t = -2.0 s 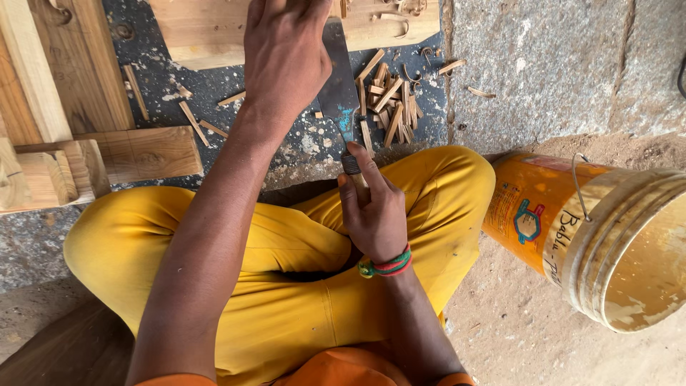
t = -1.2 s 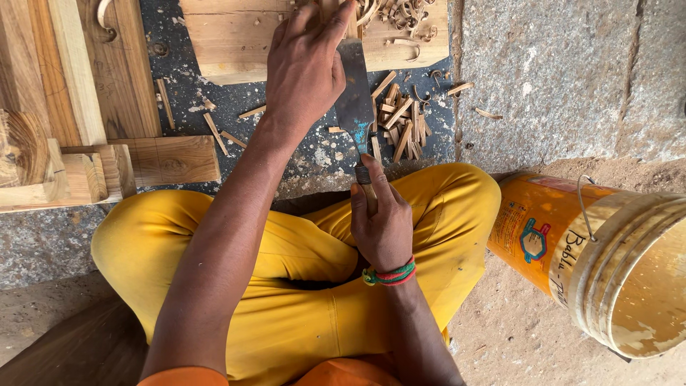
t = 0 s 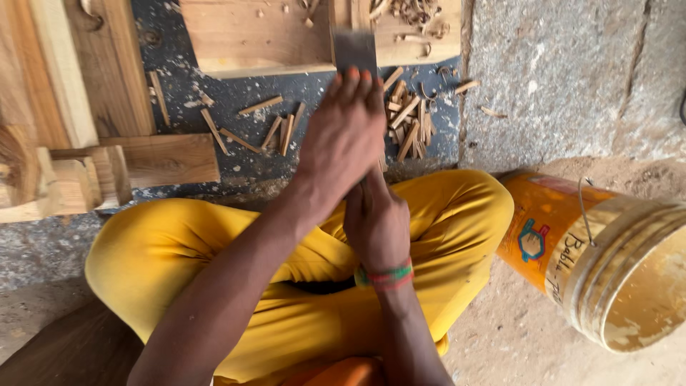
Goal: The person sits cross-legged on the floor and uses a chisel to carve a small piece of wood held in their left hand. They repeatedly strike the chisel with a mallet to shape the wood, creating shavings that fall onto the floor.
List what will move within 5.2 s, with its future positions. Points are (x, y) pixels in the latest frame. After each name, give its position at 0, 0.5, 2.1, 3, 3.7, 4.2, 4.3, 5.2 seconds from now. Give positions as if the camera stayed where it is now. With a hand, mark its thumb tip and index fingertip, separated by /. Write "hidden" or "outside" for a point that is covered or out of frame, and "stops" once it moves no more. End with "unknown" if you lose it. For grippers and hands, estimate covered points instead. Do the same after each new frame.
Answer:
wide steel chisel with wooden handle: (361, 118) (363, 67) (370, 124) (357, 45) (402, 143) (364, 97) (363, 94) (422, 137)
left hand: (365, 102)/(368, 78) (340, 67)/(378, 32) (341, 40)/(368, 9) (356, 21)/(354, 24) (325, 70)/(348, 41) (354, 77)/(359, 65) (363, 73)/(360, 74) (337, 54)/(351, 37)
right hand: (358, 183)/(368, 149) (353, 133)/(369, 95) (365, 187)/(377, 151) (349, 91)/(357, 49) (391, 203)/(406, 170) (359, 164)/(373, 128) (358, 160)/(372, 121) (401, 192)/(410, 165)

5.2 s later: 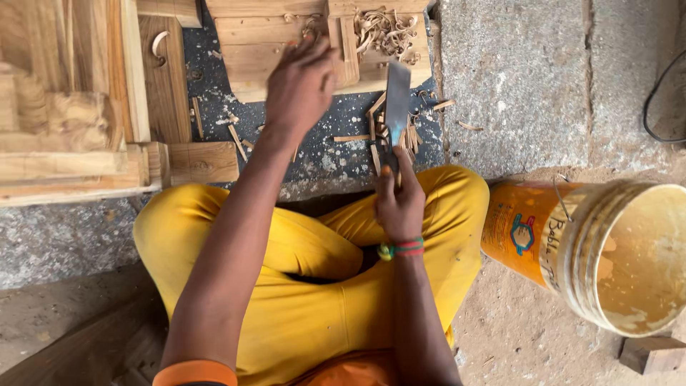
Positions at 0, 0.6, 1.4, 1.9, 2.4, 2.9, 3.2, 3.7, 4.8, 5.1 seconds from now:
wide steel chisel with wooden handle: (397, 121) (384, 119) (366, 124) (359, 121) (359, 121) (357, 115) (351, 113) (353, 81) (365, 120) (358, 89)
small wooden peg: (344, 38) (338, 31) (345, 52) (346, 51) (347, 51) (339, 47) (339, 47) (339, 47) (339, 47) hidden
left hand: (323, 69)/(333, 56) (338, 65)/(349, 55) (323, 67)/(342, 22) (324, 72)/(342, 28) (323, 70)/(341, 32) (343, 95)/(349, 73) (353, 93)/(352, 72) (335, 76)/(350, 46) (349, 102)/(350, 90) (340, 76)/(341, 66)
right hand: (386, 169)/(391, 148) (375, 168)/(384, 149) (365, 177)/(374, 148) (359, 173)/(368, 147) (359, 173)/(367, 146) (356, 170)/(364, 139) (350, 161)/(363, 126) (347, 132)/(360, 102) (361, 168)/(369, 135) (353, 140)/(359, 105)

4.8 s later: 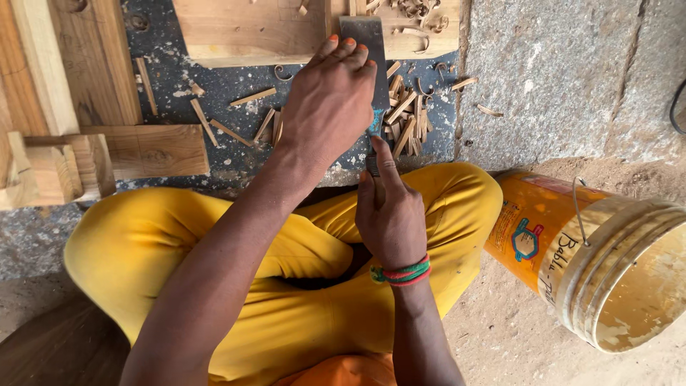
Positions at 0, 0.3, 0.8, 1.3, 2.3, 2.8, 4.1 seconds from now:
wide steel chisel with wooden handle: (374, 109) (371, 68) (374, 62) (419, 123) (378, 118) (369, 114) (359, 60)
left hand: (356, 80)/(358, 63) (348, 43)/(351, 29) (346, 38)/(373, 11) (356, 31)/(367, 13) (310, 27)/outside unknown
right hand: (364, 174)/(378, 134) (357, 138)/(371, 95) (362, 127)/(381, 88) (401, 182)/(416, 152) (374, 181)/(387, 149) (369, 178)/(380, 144) (349, 124)/(361, 84)

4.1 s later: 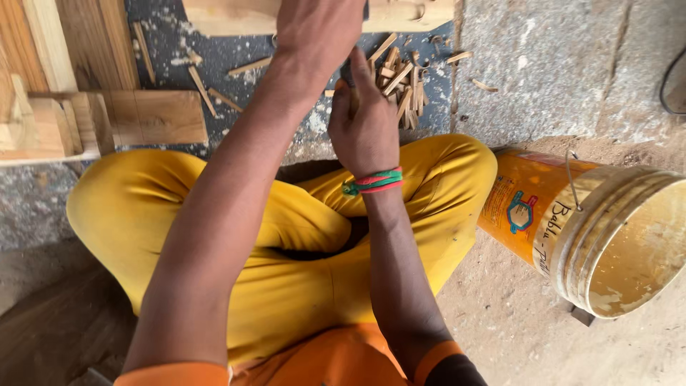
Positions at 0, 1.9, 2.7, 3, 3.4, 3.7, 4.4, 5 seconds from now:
wide steel chisel with wooden handle: (357, 24) (397, 70) (371, 70) (368, 58) (363, 32) (358, 28) (409, 92) (375, 87)
right hand: (347, 90)/(359, 50) (385, 129)/(397, 99) (372, 134)/(379, 99) (359, 119)/(366, 81) (347, 101)/(358, 60) (345, 90)/(355, 53) (393, 150)/(401, 123) (372, 149)/(383, 117)

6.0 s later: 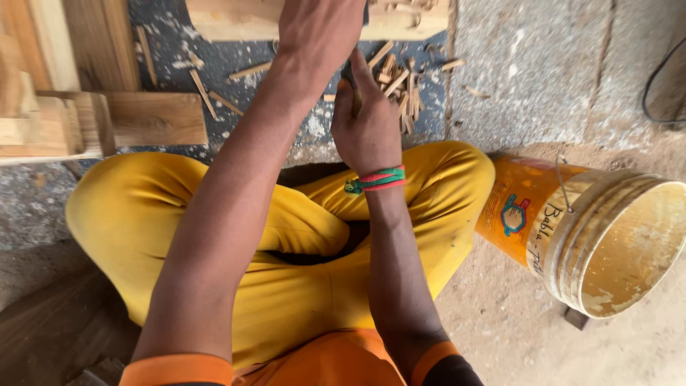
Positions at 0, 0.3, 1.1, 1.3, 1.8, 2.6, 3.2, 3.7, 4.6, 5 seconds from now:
wide steel chisel with wooden handle: (359, 24) (408, 79) (439, 120) (543, 120) (509, 107) (509, 111) (490, 110) (477, 113) (399, 138) (369, 136)
small wooden peg: hidden outside (313, 47) (269, 61) (272, 79) (251, 95) (251, 95) (251, 95) hidden hidden
small wooden peg: hidden hidden hidden hidden hidden hidden hidden hidden (320, 47) (319, 30)
left hand: (340, 7)/(345, 3) (316, 2)/outside (318, 40)/(311, 9) (296, 72)/(287, 46) (271, 78)/(267, 66) (364, 102)/(359, 70) (358, 118)/(357, 93) (343, 101)/(343, 101) (304, 36)/(301, 30) (310, 46)/(303, 9)
right hand: (347, 90)/(358, 52) (386, 137)/(392, 109) (424, 174)/(431, 144) (484, 166)/(525, 134) (469, 165)/(499, 136) (458, 161)/(486, 137) (452, 163)/(473, 140) (443, 167)/(461, 144) (389, 190)/(404, 169) (362, 188)/(377, 163)

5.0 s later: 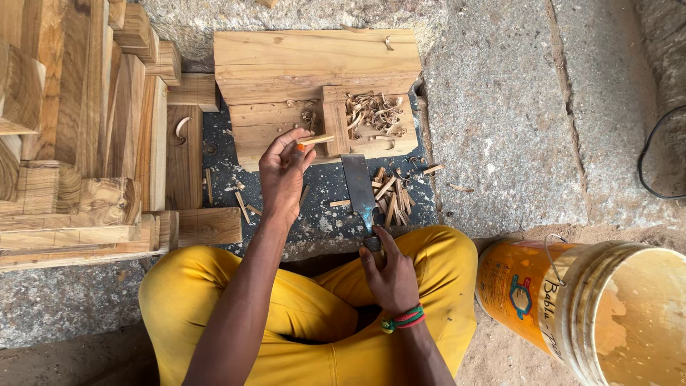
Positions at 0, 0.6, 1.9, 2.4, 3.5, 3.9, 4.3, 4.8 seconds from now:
wide steel chisel with wooden handle: (364, 207) (373, 204) (381, 202) (381, 203) (382, 201) (382, 197) (372, 194) (367, 193)
small wooden peg: (316, 139) (316, 131) (324, 150) (323, 145) (334, 110) stops
left hand: (311, 150)/(304, 129) (307, 143)/(301, 130) (330, 158)/(325, 140) (332, 156)/(316, 126) (330, 122)/(334, 114) (326, 132)/(336, 122) stops
right hand: (362, 250)/(376, 229) (371, 247)/(384, 227) (377, 244)/(390, 226) (377, 244)/(391, 226) (379, 241)/(390, 224) (377, 241)/(390, 222) (370, 241)/(383, 215) (365, 241)/(378, 214)

